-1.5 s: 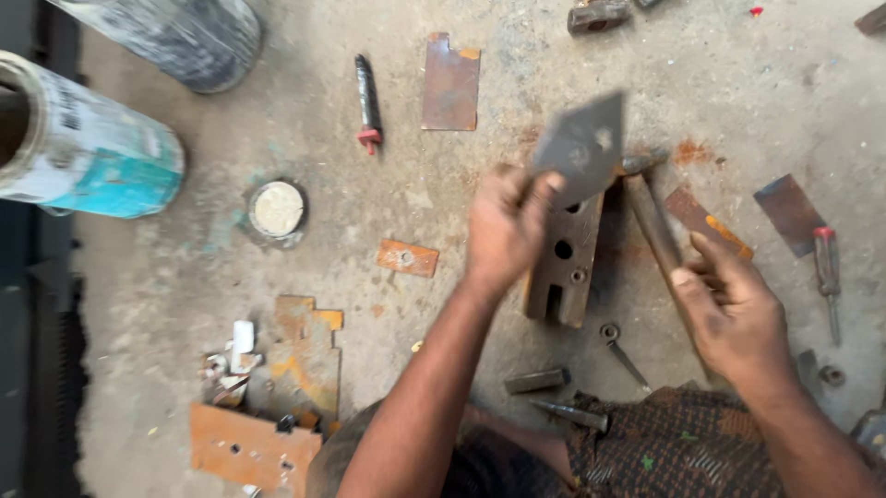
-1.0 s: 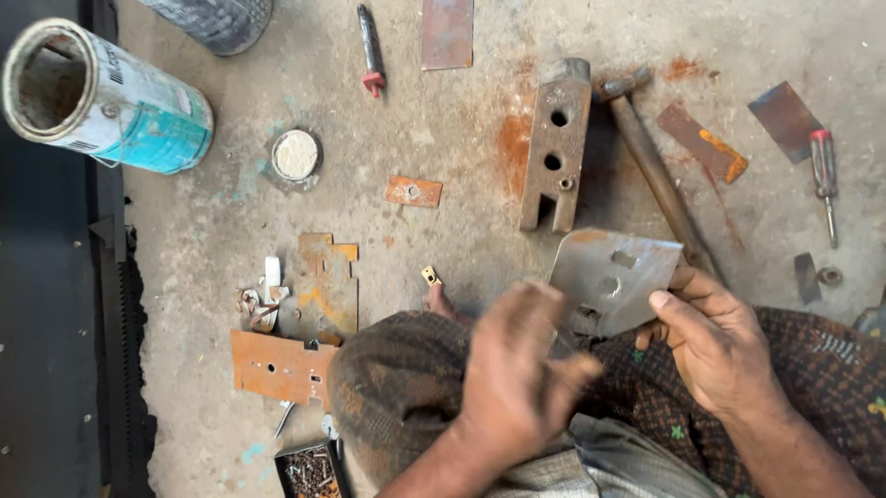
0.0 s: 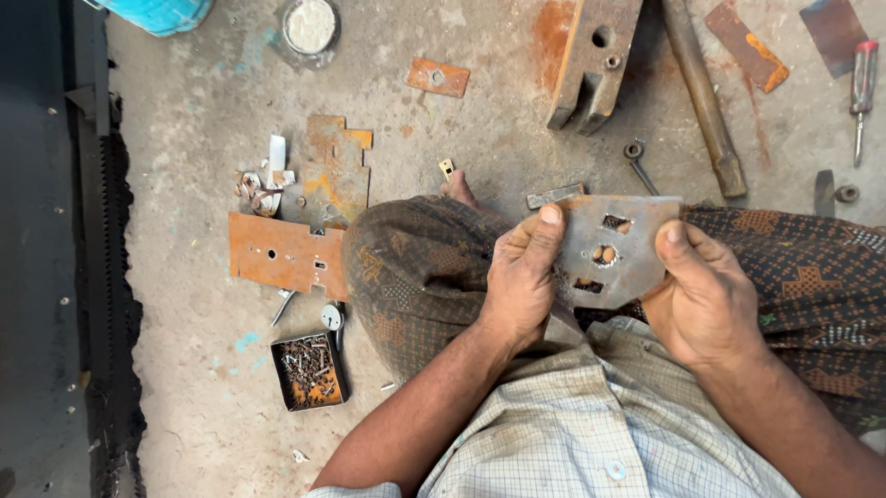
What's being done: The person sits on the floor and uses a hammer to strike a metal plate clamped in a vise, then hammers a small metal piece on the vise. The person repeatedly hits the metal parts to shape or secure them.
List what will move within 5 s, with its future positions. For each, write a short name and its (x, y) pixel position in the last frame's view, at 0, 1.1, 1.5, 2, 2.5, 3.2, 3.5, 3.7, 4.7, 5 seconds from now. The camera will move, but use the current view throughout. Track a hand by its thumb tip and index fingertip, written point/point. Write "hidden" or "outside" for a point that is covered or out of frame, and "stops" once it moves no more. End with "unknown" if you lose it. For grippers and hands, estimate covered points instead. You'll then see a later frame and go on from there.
grey metal lock plate with cutouts: (606, 253) (388, 20) (415, 40) (472, 116) (659, 259) (618, 268) (593, 266) (588, 260) (614, 137) (623, 114)
small brass fitting with square hole: (447, 167) (510, 149) (548, 139) (761, 234) (685, 252) (608, 270) (584, 267) (586, 263) (606, 151) (622, 125)
left hand: (547, 210)/(589, 220) (322, 20)/(373, 25) (347, 26)/(388, 34) (427, 71)/(448, 110) (619, 192)/(622, 227) (586, 219)/(595, 227) (565, 228)/(573, 239) (566, 230)/(570, 228) (564, 145)/(590, 130) (451, 237)/(447, 184)
right hand: (674, 231)/(641, 223) (463, 184)/(469, 157) (578, 141)/(549, 127) (793, 239)/(747, 218) (698, 269)/(695, 227) (673, 279)/(639, 243) (638, 279)/(612, 248) (640, 268)/(618, 243) (581, 168)/(569, 155) (591, 152)/(577, 144)

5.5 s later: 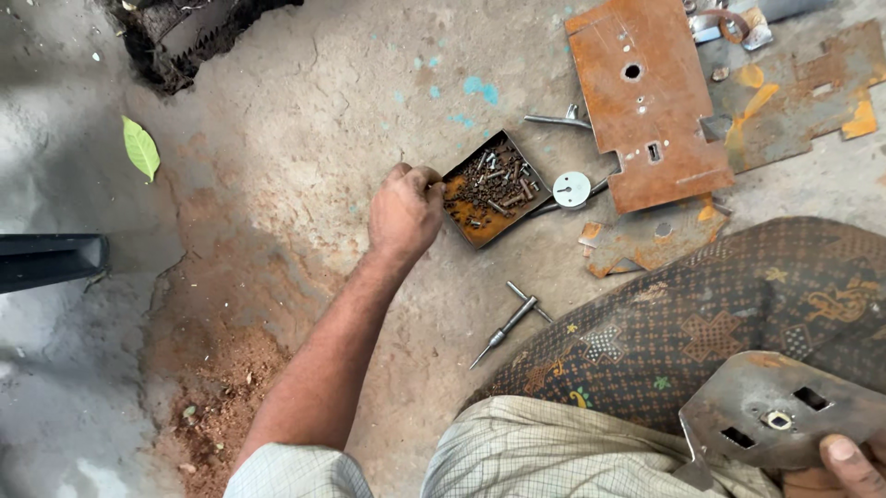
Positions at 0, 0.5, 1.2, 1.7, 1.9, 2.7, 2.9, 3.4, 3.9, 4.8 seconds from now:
grey metal lock plate with cutouts: (778, 415) (779, 419) (775, 424) (746, 450) outside outside outside outside outside outside
small brass fitting with square hole: (778, 419) (779, 424) (772, 429) (749, 456) outside outside outside outside outside outside
left hand: (439, 188)/(438, 186) (449, 201)/(445, 201) (439, 194)/(437, 188) (763, 217)/(738, 213) outside outside outside outside outside outside
right hand: (823, 431)/(806, 397) (820, 432)/(818, 401) (826, 450)/(823, 408) outside/(825, 468) outside outside outside (834, 359)/(861, 352) (815, 373)/(819, 371) outside

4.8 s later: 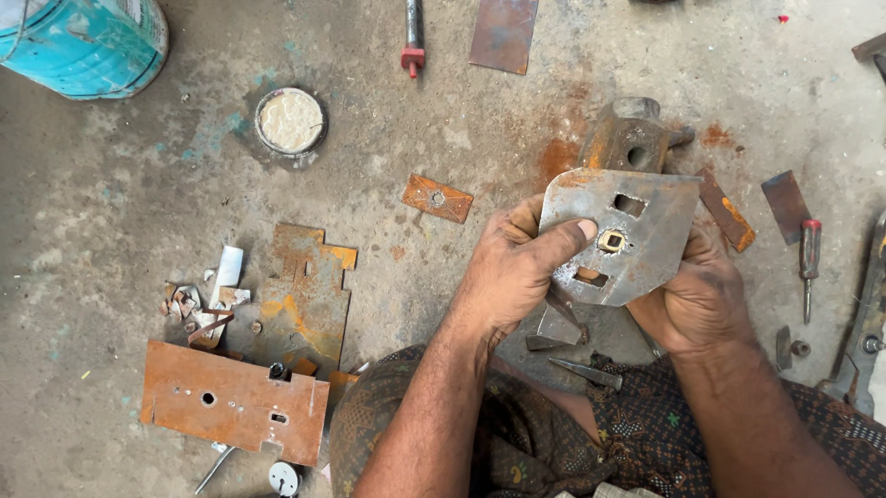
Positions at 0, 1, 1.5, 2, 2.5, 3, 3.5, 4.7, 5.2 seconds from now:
grey metal lock plate with cutouts: (617, 237) (622, 238) (620, 235) (631, 242) (615, 233) (606, 206) (576, 179) (592, 180) (592, 181)
wooden-handled ball-peen hammer: (681, 137) (681, 137) (681, 137) (681, 137) (681, 137) (681, 137) (714, 195) (693, 224) (683, 230)
small brass fitting with square hole: (612, 241) (615, 244) (614, 242) (625, 249) (612, 236) (604, 209) (574, 180) (592, 181) (592, 181)
left hand: (587, 229)/(596, 207) (593, 229)/(602, 208) (592, 230)/(597, 211) (604, 239)/(616, 221) (594, 231)/(602, 229) (595, 196)/(600, 193) (566, 172)/(559, 166) (583, 172)/(574, 170) (582, 172)/(571, 175)
right hand: (640, 254)/(640, 215) (656, 245)/(665, 204) (662, 251)/(653, 223) (671, 259)/(662, 225) (648, 245)/(649, 220) (634, 217)/(641, 190) (682, 213)/(695, 191) (702, 293)/(707, 243) (700, 298)/(707, 247)

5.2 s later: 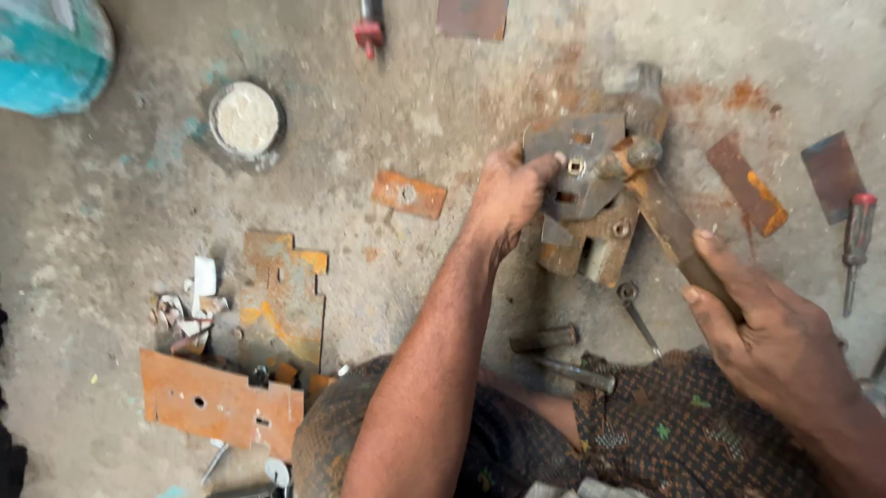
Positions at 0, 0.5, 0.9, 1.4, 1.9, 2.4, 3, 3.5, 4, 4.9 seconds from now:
grey metal lock plate with cutouts: (576, 166) (574, 164) (663, 221) (685, 252) (729, 253) (699, 264) (666, 275) (653, 282) (647, 285) (651, 289)
wooden-handled ball-peen hammer: (673, 228) (745, 197) stops
small brass fitting with square hole: (576, 166) (573, 166) (656, 227) (682, 255) (723, 257) (693, 268) (664, 277) (651, 284) (648, 288) (653, 293)
narrow rusty strip with orange patch: (748, 185) (805, 213) (787, 224) stops
left hand: (561, 159)/(554, 159) (558, 156)/(557, 142) (647, 207)/(653, 200) (578, 216)/(557, 208) (481, 295)/(488, 282) (490, 272)/(493, 268) (609, 269)/(616, 251) (617, 278)/(624, 249) (614, 272)/(613, 247) (610, 289)/(622, 272)
right hand: (698, 300)/(711, 240) (717, 253)/(745, 212) (711, 264)/(697, 219) (722, 273)/(717, 245) (766, 282)/(768, 248) (738, 288)/(733, 257) (713, 292)/(692, 260) (695, 295)/(674, 267) (688, 294)/(667, 263) (691, 295)/(669, 272)

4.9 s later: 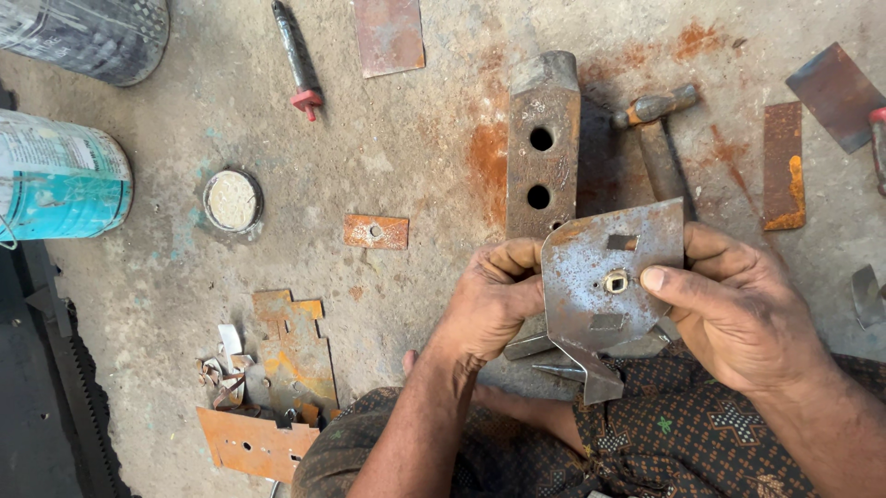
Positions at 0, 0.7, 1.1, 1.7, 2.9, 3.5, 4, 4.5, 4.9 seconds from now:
grey metal lock plate with cutouts: (613, 278) (613, 284) (612, 285) (611, 289) (615, 279) (631, 226) (557, 210) (562, 217) (583, 263)
small brass fitting with square hole: (616, 282) (616, 288) (615, 290) (615, 294) (616, 285) (633, 231) (557, 218) (560, 222) (579, 270)
left hand: (567, 286)/(576, 266) (569, 300)/(573, 269) (569, 296)/(574, 266) (572, 307)/(575, 260) (565, 280)/(576, 265) (504, 272)/(570, 203) (529, 238)/(501, 190) (536, 228)/(524, 172) (552, 274)/(562, 201)
right hand: (660, 276)/(635, 255) (660, 283)/(633, 254) (659, 285)/(635, 256) (659, 288)/(633, 261) (662, 284)/(641, 249) (670, 242)/(663, 215) (578, 239)/(595, 199) (637, 225)/(659, 179) (616, 257)/(607, 213)

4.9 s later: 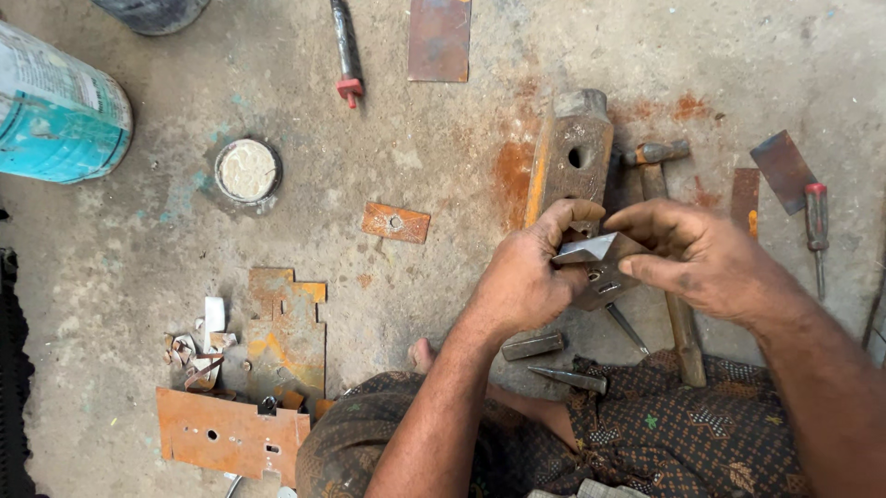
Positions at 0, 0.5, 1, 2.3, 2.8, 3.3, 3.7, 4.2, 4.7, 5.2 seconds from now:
grey metal lock plate with cutouts: (598, 270) (586, 266) (434, 207) (533, 229) (537, 231) (540, 228) stops
wooden-handled ball-peen hammer: (669, 249) (669, 249) (669, 249) (669, 249) (669, 249) (674, 249) (669, 233) (625, 261) (634, 258) (632, 258)
small brass fitting with square hole: (594, 275) (584, 270) (433, 210) (528, 230) (533, 230) (533, 227) stops
rusty steel anvil block with holes: (573, 166) (573, 166) (569, 177) (574, 208) stops
left hand: (578, 273)/(593, 212) (582, 267)/(585, 223) (413, 199)/(390, 161) (515, 222)/(506, 188) (522, 222)/(507, 193) (520, 215)/(513, 188) (525, 213)/(510, 185) stops
right hand: (622, 268)/(614, 233) (608, 261)/(608, 231) (514, 249)/(593, 170) (536, 365)/(530, 332) (606, 338)/(606, 311) (664, 269)/(693, 225) (700, 284)/(705, 225) (667, 314)/(658, 258) (663, 319)/(656, 264) (663, 311)/(664, 255)

